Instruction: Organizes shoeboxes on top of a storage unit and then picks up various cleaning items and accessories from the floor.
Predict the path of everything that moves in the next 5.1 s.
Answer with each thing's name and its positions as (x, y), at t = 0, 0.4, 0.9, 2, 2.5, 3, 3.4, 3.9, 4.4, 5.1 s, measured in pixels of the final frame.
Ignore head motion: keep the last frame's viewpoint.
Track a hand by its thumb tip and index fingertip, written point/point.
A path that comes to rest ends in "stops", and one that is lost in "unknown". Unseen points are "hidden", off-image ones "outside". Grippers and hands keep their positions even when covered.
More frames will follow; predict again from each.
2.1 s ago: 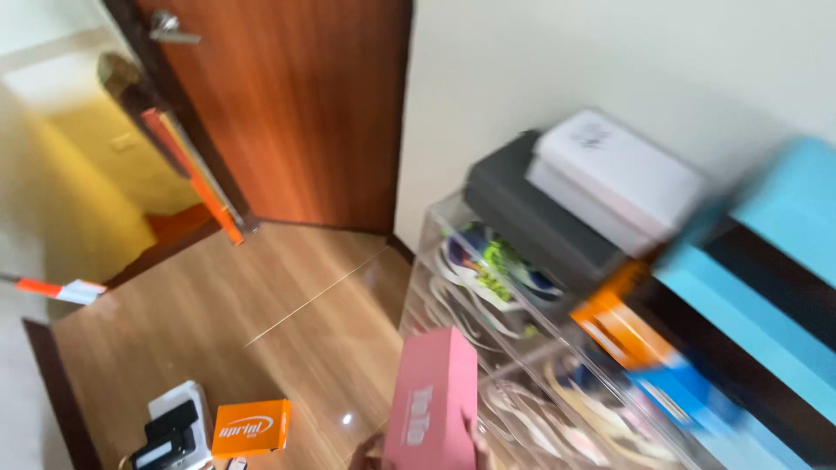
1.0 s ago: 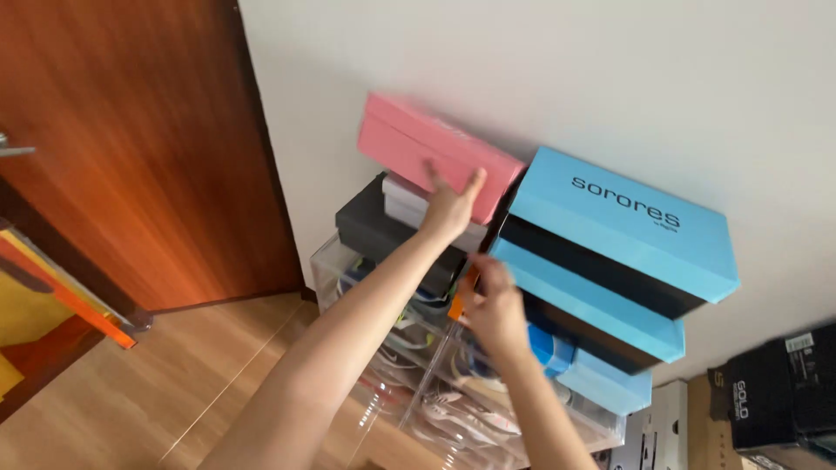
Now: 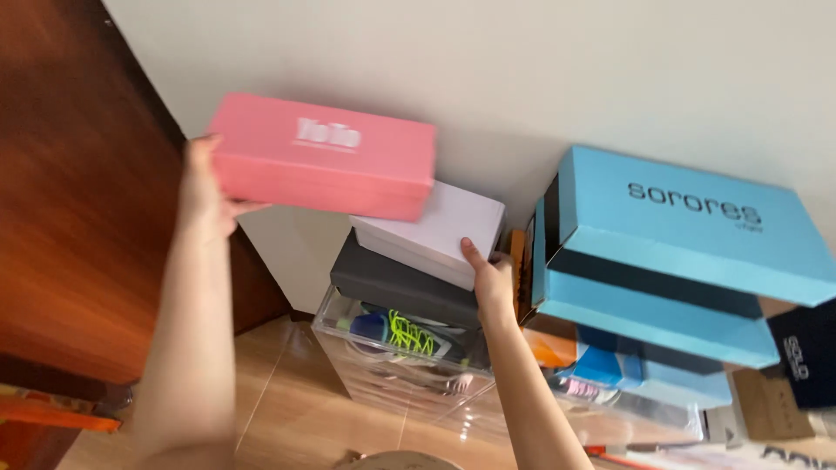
pink YoTo shoebox: (324, 154) (279, 139) (412, 176) (460, 223) (455, 209) (344, 192) stops
white shoebox: (431, 232) (433, 218) (492, 147) (497, 140) (493, 126) stops
left hand: (219, 137)/(241, 136) (149, 120)/(198, 125) (383, 158)/(375, 160) (389, 187)/(410, 109) (422, 178)/(416, 107) (394, 196)/(347, 129) (492, 321)/(505, 301) outside outside outside
right hand: (464, 243)/(488, 254) (509, 263)/(525, 263) (619, 228)/(594, 219) (585, 173)/(575, 179) (523, 195)/(595, 176) (505, 267)/(549, 246) (548, 313)/(620, 310) outside outside outside

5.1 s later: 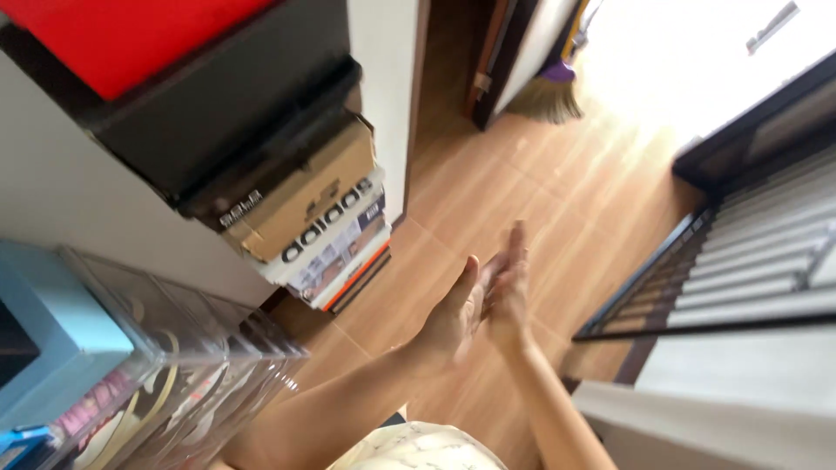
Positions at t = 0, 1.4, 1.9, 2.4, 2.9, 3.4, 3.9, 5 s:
clear plastic shoe storage unit: (170, 385) (170, 385) (170, 385) (170, 385) (170, 385) (170, 385) (170, 385) outside
left hand: (468, 260)/(504, 248) (418, 375)/(427, 356) outside/(403, 459) outside outside outside outside outside
right hand: (512, 276)/(518, 236) (427, 332)/(415, 350) (395, 441)/(382, 454) outside outside outside outside outside

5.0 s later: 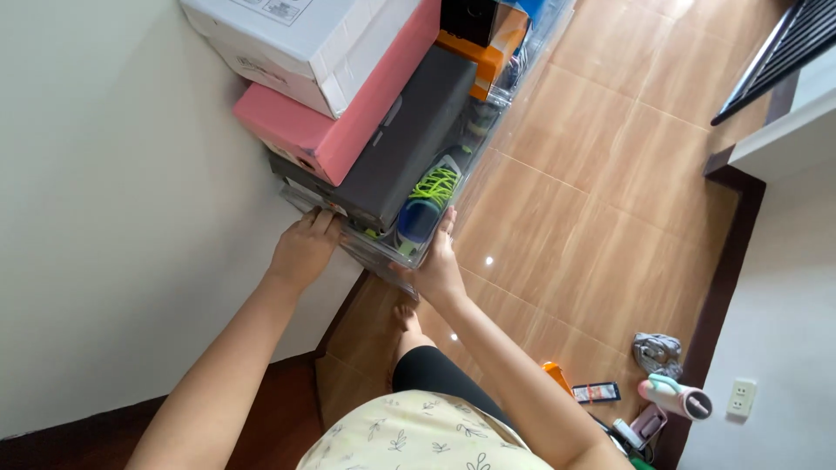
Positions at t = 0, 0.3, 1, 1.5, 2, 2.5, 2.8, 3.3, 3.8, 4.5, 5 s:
clear plastic shoe storage unit: (425, 196) (431, 191) (428, 179) (427, 165) (424, 159) (412, 156) (274, 185) stops
left hand: (343, 240)/(337, 222) (342, 239)/(336, 223) (341, 216)/(338, 197) (351, 182)/(351, 171) (349, 165)/(355, 155) (349, 168)/(343, 148) (342, 253)/(317, 241) (510, 303)/(494, 304) (495, 279)/(494, 282) (527, 160)/(513, 160) (536, 214)/(530, 219)
right hand: (390, 267)/(461, 210) (394, 265)/(461, 204) (397, 243)/(460, 179) (409, 212)/(467, 145) (416, 197)/(474, 130) (430, 218)/(466, 142) (534, 348)/(544, 322) (648, 340)/(637, 328) (653, 278)/(636, 272) (597, 140)/(574, 140) (581, 107)/(563, 122)

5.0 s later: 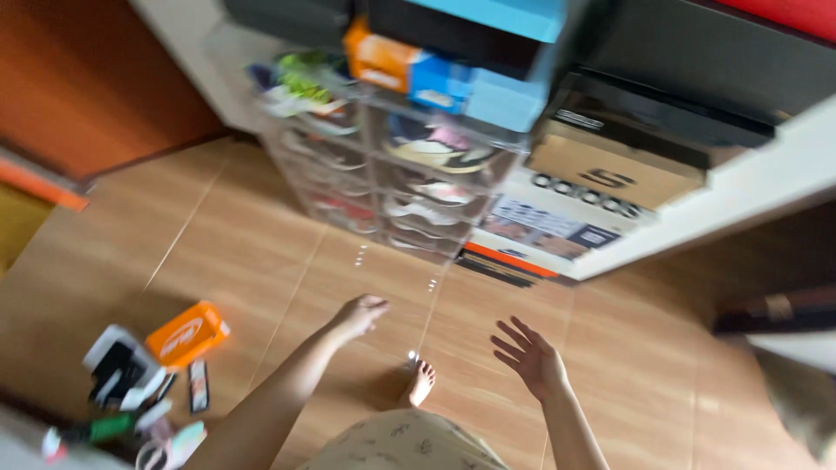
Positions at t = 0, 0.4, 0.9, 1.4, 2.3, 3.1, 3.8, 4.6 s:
left hand: (389, 306)/(387, 306) (334, 333)/(341, 335) (265, 328)/(336, 287) (290, 337)/(251, 306) (193, 383)/(176, 403) (129, 322)/(133, 331) (119, 335)/(133, 337) (53, 355)/(67, 369)
right hand: (529, 326)/(510, 314) (475, 316)/(462, 278) (343, 319)/(329, 285) (324, 283)/(278, 305) (181, 212)/(160, 238) (25, 113)/(24, 143) outside outside

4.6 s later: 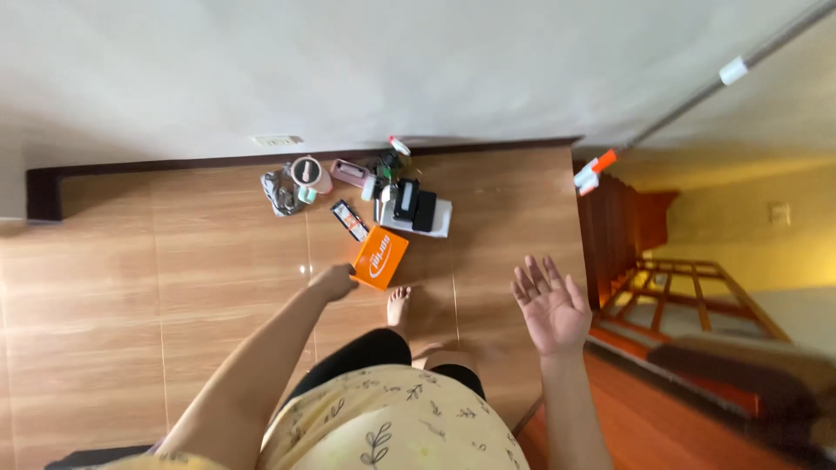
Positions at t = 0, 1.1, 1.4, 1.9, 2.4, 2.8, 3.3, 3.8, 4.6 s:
orange Sprint shoebox: (380, 257) (380, 257) (380, 257) (390, 251) (382, 237) (378, 231) (367, 225) (385, 214) (382, 223)
flat dark packet with white label: (350, 219) (350, 219) (350, 219) (350, 219) (350, 219) (350, 219) (350, 219) (350, 219) (356, 180)
left hand: (356, 284)/(351, 272) (397, 251)/(378, 251) (394, 252)/(383, 239) (400, 261)/(393, 237) (396, 252)/(403, 234) (375, 248)/(355, 244) (370, 225)/(362, 221) (368, 209)/(358, 204) (357, 232)/(357, 230)
right hand: (567, 280)/(542, 262) (444, 185)/(438, 187) (407, 224)/(403, 216) (360, 202)/(355, 197) (365, 220)/(368, 214) (373, 212)/(374, 211) (364, 207)/(369, 218) (367, 201)/(353, 188) (360, 186)/(358, 186)

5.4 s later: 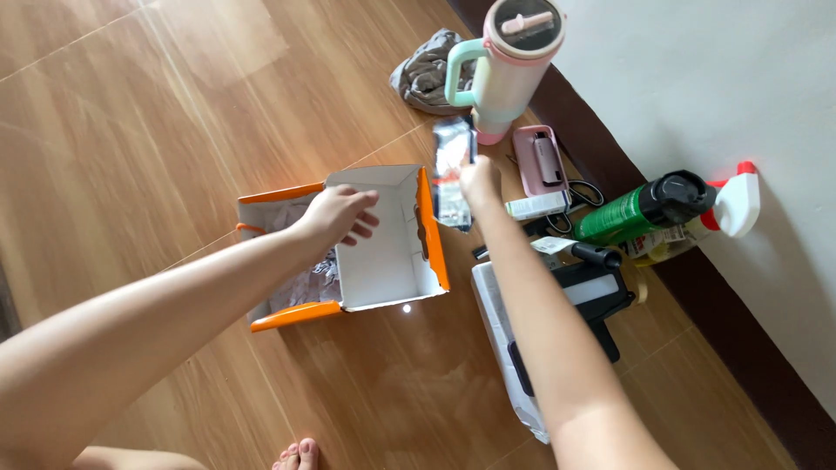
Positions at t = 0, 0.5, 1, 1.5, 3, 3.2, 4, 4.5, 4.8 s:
orange Sprint shoebox: (340, 248) (340, 248) (340, 248) (340, 248) (340, 248) (340, 248) (340, 248) (366, 271) (361, 271)
flat dark packet with white label: (453, 172) (306, 241) (325, 245) (360, 278) stops
small white carton: (538, 205) (538, 205) (528, 210) (367, 202) (344, 246) stops
black-handled scissors: (577, 200) (577, 200) (577, 200) (577, 200) hidden (382, 190) (331, 237) (329, 265) (329, 265)
black squeegee with white tag: (549, 239) (549, 239) (549, 239) (549, 239) (549, 239) (549, 239) (549, 239) (517, 217) (547, 159)
left hand: (373, 195)/(373, 208) (305, 236)/(289, 226) (328, 280)/(346, 245) (384, 202)/(363, 167) (406, 189)/(394, 187) (352, 162)/(367, 166) (328, 203)/(260, 171) (341, 210)/(300, 181) (332, 200)/(320, 197)
right hand: (451, 163)/(457, 173) (433, 194)/(442, 184) (499, 214)/(505, 208) (383, 159)/(383, 183) (483, 184)/(485, 186) (421, 179)/(426, 191) (413, 208)/(427, 211) (525, 223)/(529, 217) (584, 185)/(588, 184)

